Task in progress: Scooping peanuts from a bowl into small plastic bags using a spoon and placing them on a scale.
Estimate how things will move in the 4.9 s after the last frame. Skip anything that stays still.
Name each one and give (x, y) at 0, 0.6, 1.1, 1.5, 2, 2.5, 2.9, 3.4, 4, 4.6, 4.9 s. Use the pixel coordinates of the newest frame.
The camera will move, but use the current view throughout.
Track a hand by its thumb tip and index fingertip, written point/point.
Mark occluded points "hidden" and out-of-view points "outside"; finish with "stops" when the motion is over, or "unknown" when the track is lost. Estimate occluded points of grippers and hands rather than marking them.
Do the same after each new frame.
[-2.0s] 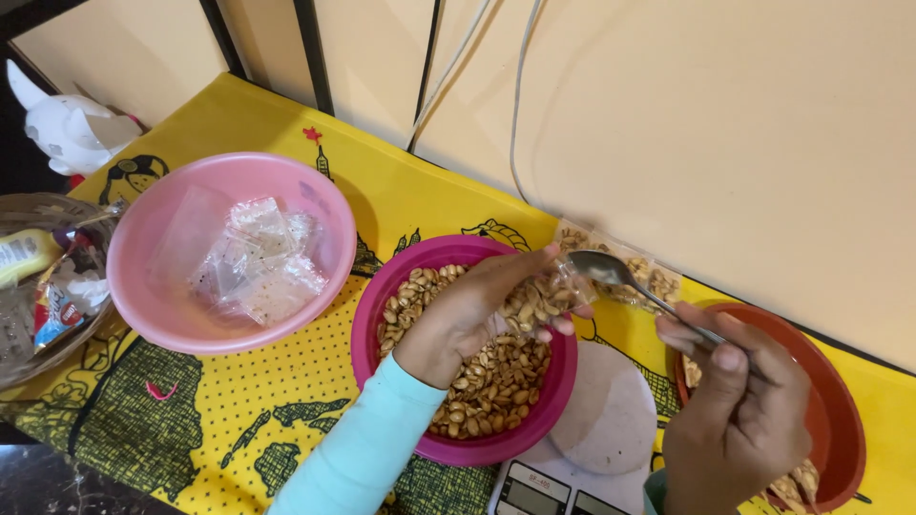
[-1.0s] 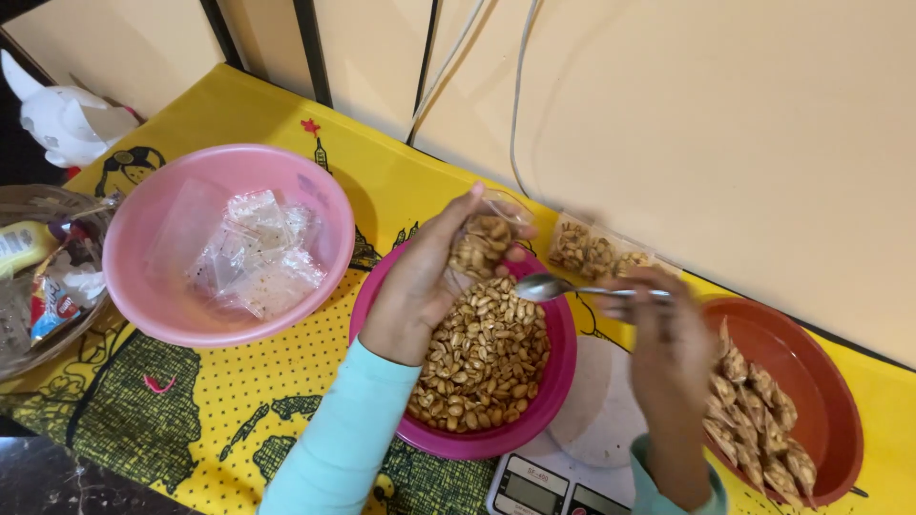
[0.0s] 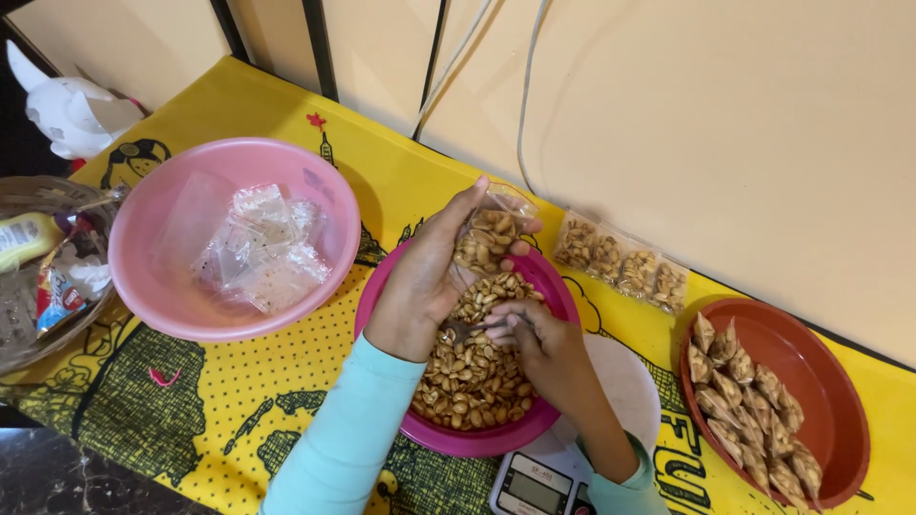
metal spoon: (487, 326) (508, 331) (639, 299) (677, 290) (651, 291) (661, 302) (658, 304) (647, 317) (650, 334) (631, 315) (517, 310)
small plastic bag of peanuts: (490, 233) (488, 234) (512, 254) (542, 281) (536, 280) (551, 278) (551, 278) (551, 284) (546, 293) (518, 244) (514, 243)
left hand: (483, 181)/(522, 202) (480, 181)/(521, 203) (522, 209)/(541, 232) (559, 235)/(580, 276) (554, 224)/(586, 262) (575, 297)/(582, 277) (576, 295)/(583, 282) (577, 305)/(589, 293) (572, 317)/(587, 298) (542, 246)/(541, 246) (536, 241)/(535, 238)
right hand: (516, 316)/(492, 310) (544, 304)/(522, 295) (708, 306)/(698, 278) (743, 304)/(734, 284) (715, 327)/(713, 307) (750, 352)/(745, 330) (753, 363)/(743, 331) (742, 369)/(719, 347) (769, 377)/(735, 354) (703, 326)/(700, 301) (549, 306)/(535, 286)

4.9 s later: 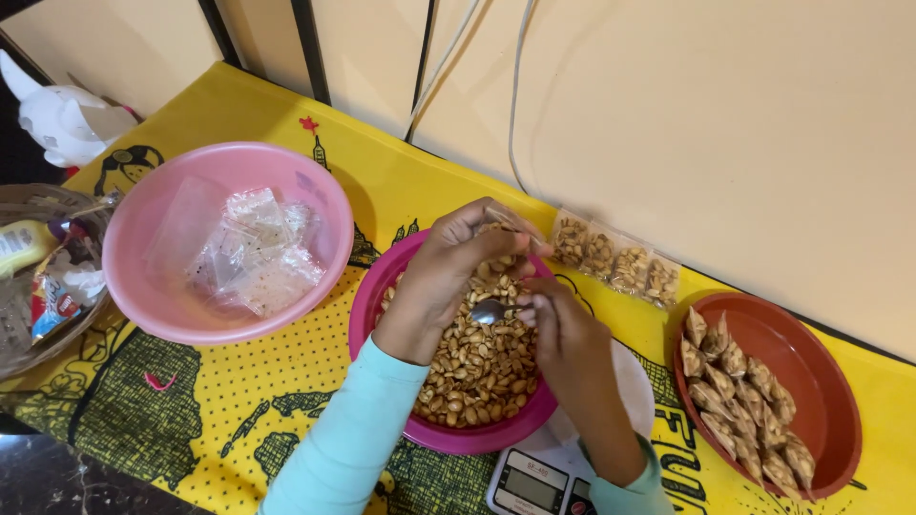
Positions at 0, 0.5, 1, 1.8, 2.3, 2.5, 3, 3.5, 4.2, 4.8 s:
metal spoon: (510, 308) (486, 324) (507, 305) (485, 326) (540, 323) (613, 308) (664, 292) (662, 300) (660, 310) (659, 331)
small plastic bag of peanuts: (504, 240) (503, 237) (503, 237) (498, 240) (496, 240) (510, 258) (531, 286) (530, 288) (533, 291) (542, 292)
left hand: (526, 239)/(525, 236) (524, 228)/(532, 220) (507, 207)/(533, 211) (482, 185)/(533, 213) (486, 190)/(530, 218) (514, 206)/(549, 245) (549, 235)/(573, 282) (547, 231)/(574, 281) (557, 247)/(584, 285) (572, 322)/(576, 308)
right hand: (542, 303)/(527, 283) (516, 308)/(502, 296) (545, 297)/(525, 284) (512, 311)/(496, 299) (581, 298)/(567, 284) (675, 298)/(662, 277) (732, 300)/(726, 284) (739, 330)/(737, 309) (739, 350)/(744, 330) (753, 361)/(734, 339)

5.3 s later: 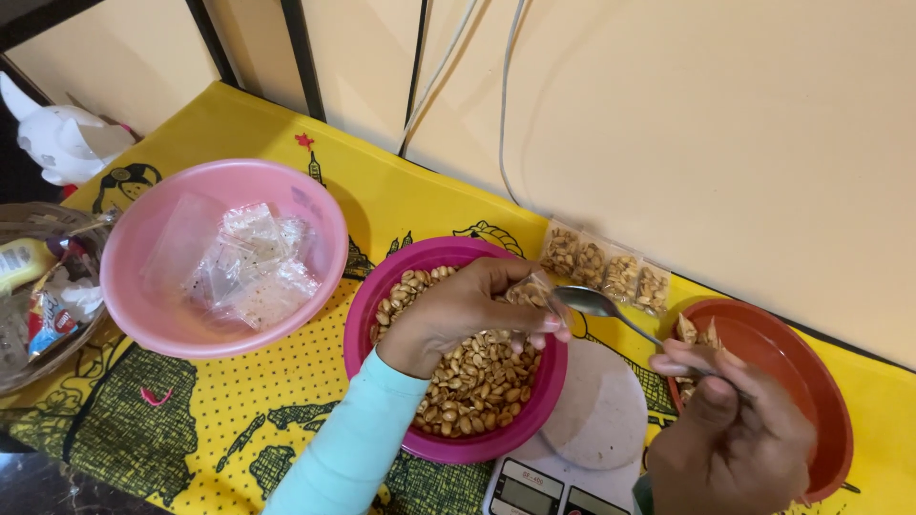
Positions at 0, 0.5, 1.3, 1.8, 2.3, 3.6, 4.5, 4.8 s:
metal spoon: (635, 328) (629, 324) (531, 371) (528, 376) (533, 382) stops
small plastic bag of peanuts: (530, 298) (529, 295) (513, 275) (543, 294) (586, 340) (594, 349) stops
left hand: (559, 321)/(560, 316) (558, 312)/(560, 312) (522, 251)/(514, 259) (556, 275)/(561, 275) (609, 329)/(614, 313) (608, 329)/(609, 328) stops
right hand: (727, 374)/(718, 356) (708, 377)/(694, 356) (552, 359)/(547, 351) (589, 360)/(577, 342) (629, 343)/(621, 340) (625, 342)/(624, 341) (610, 340)/(615, 339) (616, 340)/(620, 337)

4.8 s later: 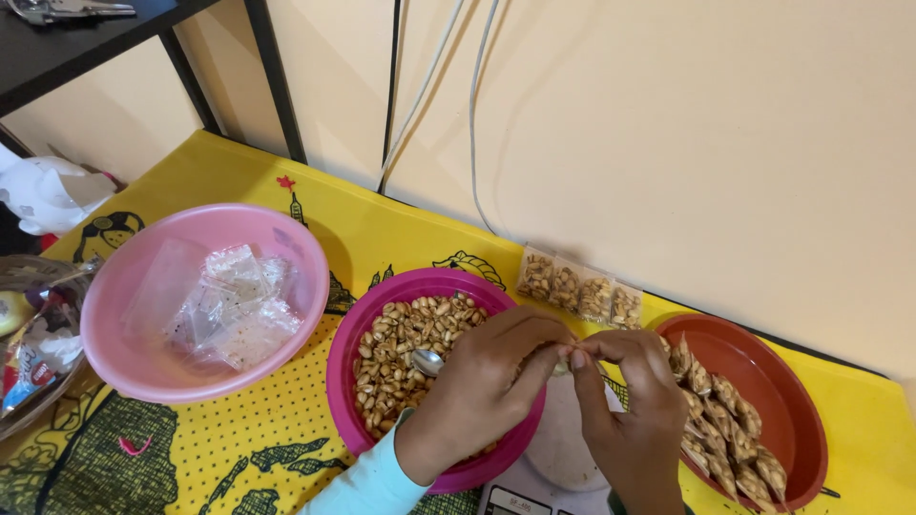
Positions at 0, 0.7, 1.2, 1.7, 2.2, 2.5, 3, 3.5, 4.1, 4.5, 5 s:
small plastic bag of peanuts: (558, 360) (556, 364) (575, 360) (651, 353) (703, 349) stops
left hand: (561, 345)/(570, 346) (563, 350)/(552, 328) (560, 341)/(557, 294) (527, 321)/(504, 344) (516, 311)/(504, 343) (518, 307)/(507, 336) (537, 322)/(520, 286) (530, 326)/(526, 290) (530, 323)/(525, 299) (528, 322)/(523, 298) (477, 302)/(478, 273)
right hand: (579, 354)/(582, 351) (568, 360)/(589, 374) (616, 357)/(617, 364) (705, 339)/(724, 371) (613, 333)/(620, 317) (629, 314)/(631, 321) (648, 302)/(634, 285) (673, 304)/(669, 293) (616, 331)/(617, 318) (622, 331)/(618, 325) (626, 327)/(625, 322)

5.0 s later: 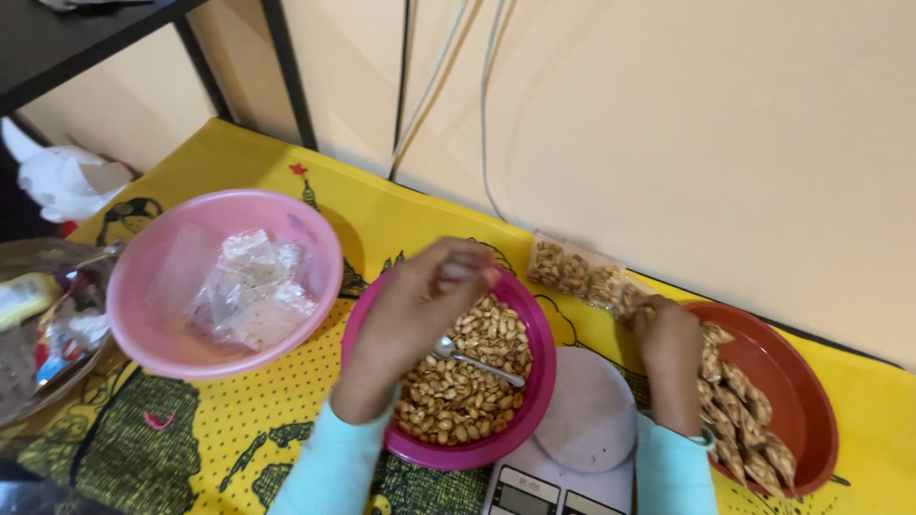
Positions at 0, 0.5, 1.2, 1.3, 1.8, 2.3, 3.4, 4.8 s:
metal spoon: (477, 363) (477, 363) (463, 361) (464, 361) (467, 362) (487, 346) (533, 334) (527, 335)
empty clear plastic bag: hidden hidden hidden hidden (298, 249) (470, 316) (517, 324) (509, 328)
left hand: (492, 282)/(492, 254) (223, 285)/(223, 268) (226, 296)/(230, 294) (222, 290)/(227, 295) (294, 252)/(309, 249) (469, 323)/(473, 319) (521, 323)/(500, 332) (503, 315)/(500, 316)
right hand: (638, 313)/(637, 309) (569, 326)/(564, 322) (508, 368)/(513, 376) (505, 369)/(508, 366) (500, 375)/(508, 377) (515, 332)/(517, 323) (526, 336)/(519, 338) (511, 340)/(512, 324)

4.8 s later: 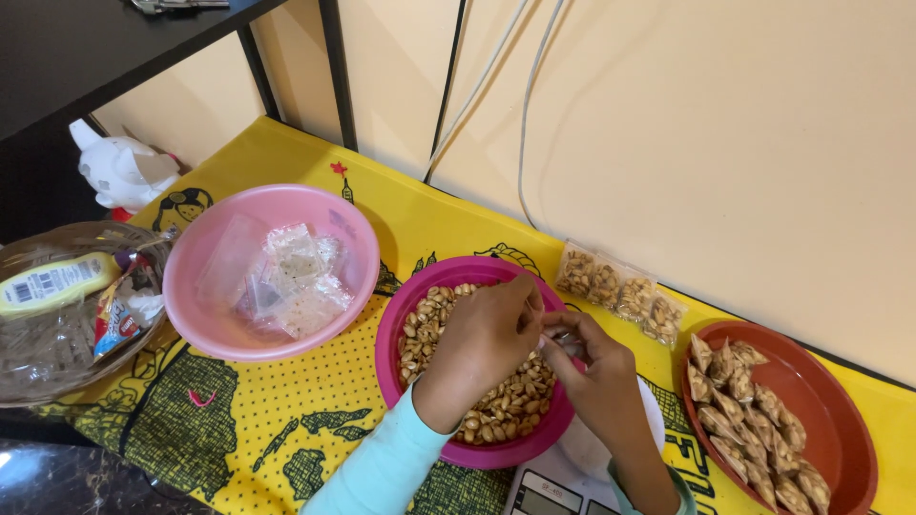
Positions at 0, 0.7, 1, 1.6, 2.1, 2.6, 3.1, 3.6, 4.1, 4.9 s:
metal spoon: (564, 338) (571, 339) (568, 338) (585, 340) (601, 342) (622, 339) (641, 321) (612, 328) (613, 325) (582, 349)
empty clear plastic bag: (541, 332) (542, 326) (548, 330) (552, 328) (561, 330) (560, 325) (547, 313) (559, 315) (550, 320) (543, 336)
left hand: (536, 318)/(534, 319) (537, 327)/(537, 325) (541, 329)/(536, 327) (539, 333)/(540, 317) (551, 346)/(557, 321) (572, 338)/(563, 327) (564, 338)/(547, 310) (587, 337)/(570, 302) (576, 332)/(572, 299) (578, 357)/(574, 351)
right hand: (542, 344)/(543, 328) (554, 343)/(551, 336) (558, 346)/(553, 339) (562, 332)/(561, 330) (576, 332)/(573, 340) (583, 331)/(582, 316) (742, 333)/(713, 339) (692, 337)/(662, 335) (664, 341)/(647, 328) (623, 360)/(598, 343)

